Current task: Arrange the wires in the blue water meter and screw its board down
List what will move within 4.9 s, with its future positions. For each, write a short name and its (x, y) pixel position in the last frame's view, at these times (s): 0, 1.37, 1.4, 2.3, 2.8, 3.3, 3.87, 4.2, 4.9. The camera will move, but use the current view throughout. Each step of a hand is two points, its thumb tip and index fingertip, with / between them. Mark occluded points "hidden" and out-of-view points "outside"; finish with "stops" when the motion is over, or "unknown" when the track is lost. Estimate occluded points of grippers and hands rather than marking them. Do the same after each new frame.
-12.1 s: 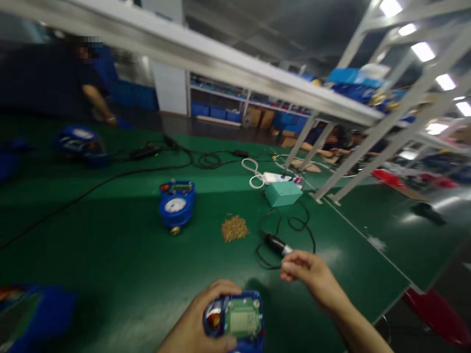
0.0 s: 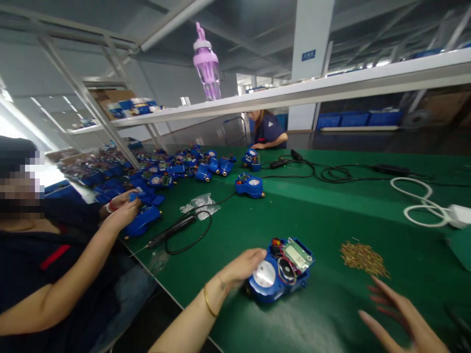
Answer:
blue water meter: (280, 271) (348, 321) (348, 319) (353, 321) (351, 318) (352, 320) (351, 323) (352, 322) (345, 311)
left hand: (272, 251)/(272, 261) (357, 279)/(351, 292) (355, 276)/(349, 290) (361, 296)/(350, 292) (353, 286)/(347, 292) (350, 288)/(347, 295) (356, 291)/(344, 293) (356, 304)/(368, 260) (356, 294)/(360, 262)
right hand: (365, 312)/(368, 274) (391, 309)/(377, 249) (389, 304)/(380, 247) (383, 294)/(374, 291) (383, 296)/(375, 293) (385, 296)/(377, 289) (391, 294)/(374, 282) (387, 290)/(367, 277) (374, 308)/(368, 317)

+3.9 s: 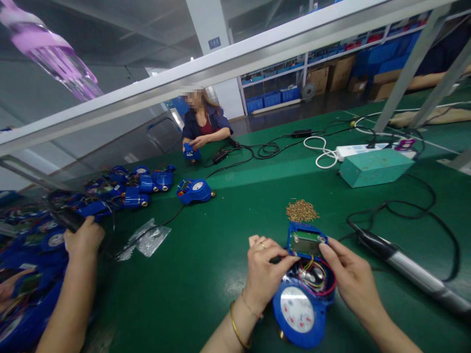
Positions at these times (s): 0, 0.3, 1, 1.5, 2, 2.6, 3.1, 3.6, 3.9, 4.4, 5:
blue water meter: (303, 287) (302, 288) (296, 281) stops
left hand: (299, 255)/(293, 262) (301, 268)/(298, 225) (299, 260)/(292, 233) (298, 257)/(298, 237) (291, 254)/(297, 235) (289, 255)/(294, 232) (292, 258)/(301, 238) (291, 256)/(291, 232) (289, 255)/(294, 234) (291, 257)/(297, 236) (294, 262)/(287, 230)
right hand: (318, 244)/(309, 238) (315, 244)/(303, 237) (312, 263)/(313, 271) (306, 260)/(315, 271) (304, 254)/(307, 267) (309, 255)/(311, 272) (306, 258)/(308, 270) (306, 256)/(306, 269) (308, 260)/(306, 270) (308, 258)/(312, 272) (316, 267)/(314, 273)

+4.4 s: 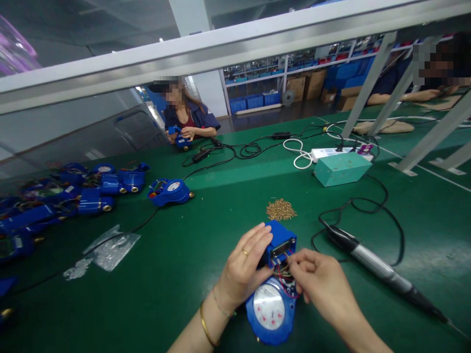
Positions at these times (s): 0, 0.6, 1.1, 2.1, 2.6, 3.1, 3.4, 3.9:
left hand: (270, 260)/(275, 239) (273, 264)/(266, 233) (271, 264)/(263, 233) (269, 263)/(263, 235) (267, 265)/(261, 237) (272, 268)/(260, 239) stops
right hand: (286, 259)/(290, 273) (293, 269)/(292, 275) (281, 266)/(281, 271) (283, 256)/(285, 265) (283, 264)/(283, 266) (289, 268)/(290, 272) (288, 268)/(291, 274) (284, 267)/(287, 267)

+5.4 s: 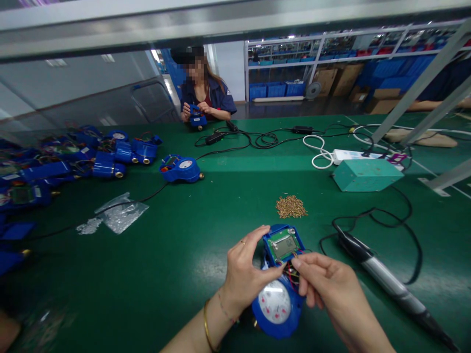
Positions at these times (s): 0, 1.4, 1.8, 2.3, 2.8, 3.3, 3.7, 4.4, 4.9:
left hand: (278, 262)/(269, 230) (280, 263)/(272, 231) (283, 265)/(275, 231) (283, 263)/(272, 233) (282, 262)/(273, 232) (297, 267)/(283, 232) (295, 257)/(281, 230) stops

